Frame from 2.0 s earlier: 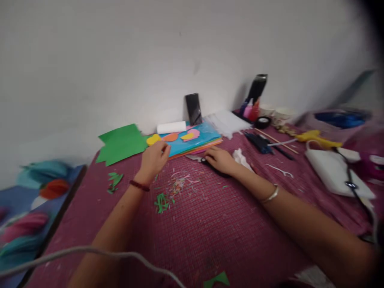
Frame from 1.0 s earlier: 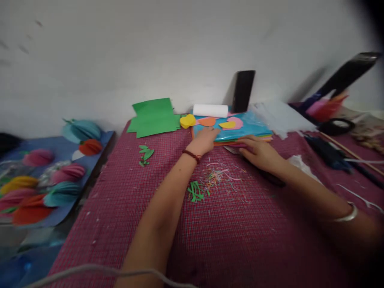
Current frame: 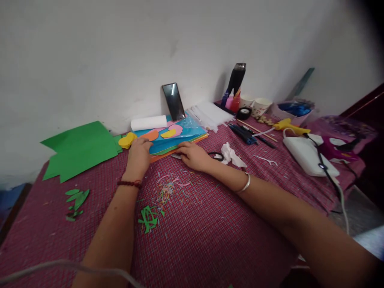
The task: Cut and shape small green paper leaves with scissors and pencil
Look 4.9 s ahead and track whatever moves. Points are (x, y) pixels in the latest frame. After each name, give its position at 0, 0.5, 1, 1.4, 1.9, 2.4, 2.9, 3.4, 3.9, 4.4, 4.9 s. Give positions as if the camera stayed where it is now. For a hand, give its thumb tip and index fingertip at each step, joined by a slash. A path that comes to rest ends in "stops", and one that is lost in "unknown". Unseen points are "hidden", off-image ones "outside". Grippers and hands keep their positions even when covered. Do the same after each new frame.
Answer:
left hand: (149, 148)/(155, 147) (150, 149)/(156, 145) (146, 147)/(153, 147) (151, 149)/(155, 145) (155, 146)/(155, 147) stops
right hand: (182, 155)/(174, 154) (182, 156)/(175, 154) (183, 156)/(174, 151) (182, 154)/(173, 142) (180, 156)/(172, 153) (179, 157)/(170, 154) (181, 156)/(175, 153) (180, 159)/(172, 154) (179, 160)/(171, 157) (179, 160)/(172, 156) (180, 160)/(173, 154)

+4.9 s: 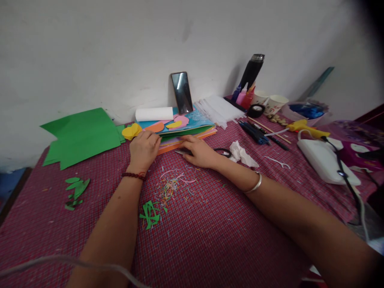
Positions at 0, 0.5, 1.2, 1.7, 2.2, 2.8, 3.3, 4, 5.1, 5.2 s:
right hand: (185, 155)/(178, 148) (185, 154)/(179, 146) (172, 144)/(169, 133) (178, 138)/(174, 138) (176, 144)/(172, 138) (173, 141)/(173, 133) (171, 141)/(171, 136) (175, 141)/(173, 137) (178, 139)/(176, 139) (178, 139)/(175, 139)

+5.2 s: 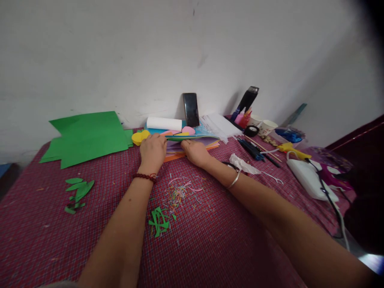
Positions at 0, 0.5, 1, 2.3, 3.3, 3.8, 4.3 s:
lilac paper sheet: (176, 146) (176, 150) (199, 145) (170, 150) (169, 149) (167, 150) (175, 155)
left hand: (166, 141)/(165, 145) (165, 139)/(165, 145) (165, 142)/(164, 146) (163, 145)/(164, 147) (157, 142)/(160, 141) (166, 140)/(166, 141) (168, 146)/(164, 147)
right hand: (185, 148)/(182, 148) (185, 148)/(182, 148) (180, 152)/(173, 147) (172, 152)/(173, 148) (175, 147)/(176, 149) (174, 150)/(175, 153) (179, 153)/(179, 155)

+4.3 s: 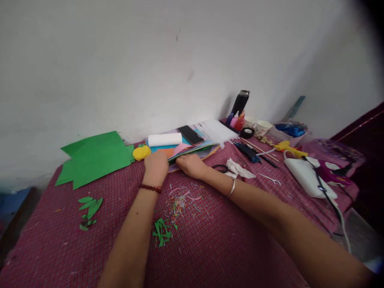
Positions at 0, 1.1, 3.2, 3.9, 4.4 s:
stack of colored paper sheets: (183, 149) (184, 139) (230, 151) stops
lilac paper sheet: (174, 166) (186, 159) (176, 187) (268, 208) (274, 243)
left hand: (166, 158)/(163, 159) (172, 150)/(173, 148) (169, 257)/(166, 243) (210, 244)/(197, 222) (224, 278)/(207, 254)
right hand: (178, 164)/(178, 166) (179, 176)/(180, 177) outside/(329, 243) unknown

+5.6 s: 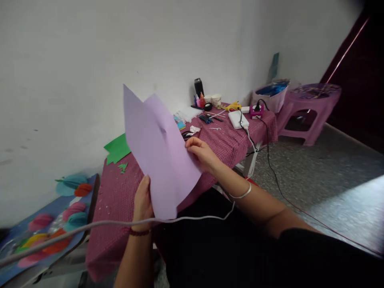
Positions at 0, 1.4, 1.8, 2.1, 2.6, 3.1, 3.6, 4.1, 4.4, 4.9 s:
lilac paper sheet: (157, 156) (165, 171) (186, 143) (196, 142) (198, 150) (200, 156) (204, 156) stops
lilac paper sheet: (163, 112) (141, 192) (154, 172) stops
left hand: (148, 179)/(153, 175) (136, 184)/(139, 184) (133, 179)/(130, 177) (183, 176)/(179, 161) (193, 165)/(197, 161) (205, 176)/(203, 166) stops
right hand: (188, 150)/(187, 147) (176, 141)/(175, 139) (192, 134)/(193, 133) (193, 147)/(192, 145) (202, 159)/(202, 156) (206, 164)/(208, 165) (207, 170)/(208, 169) (207, 170)/(207, 170) (208, 170)/(207, 170) (206, 174)/(205, 172)

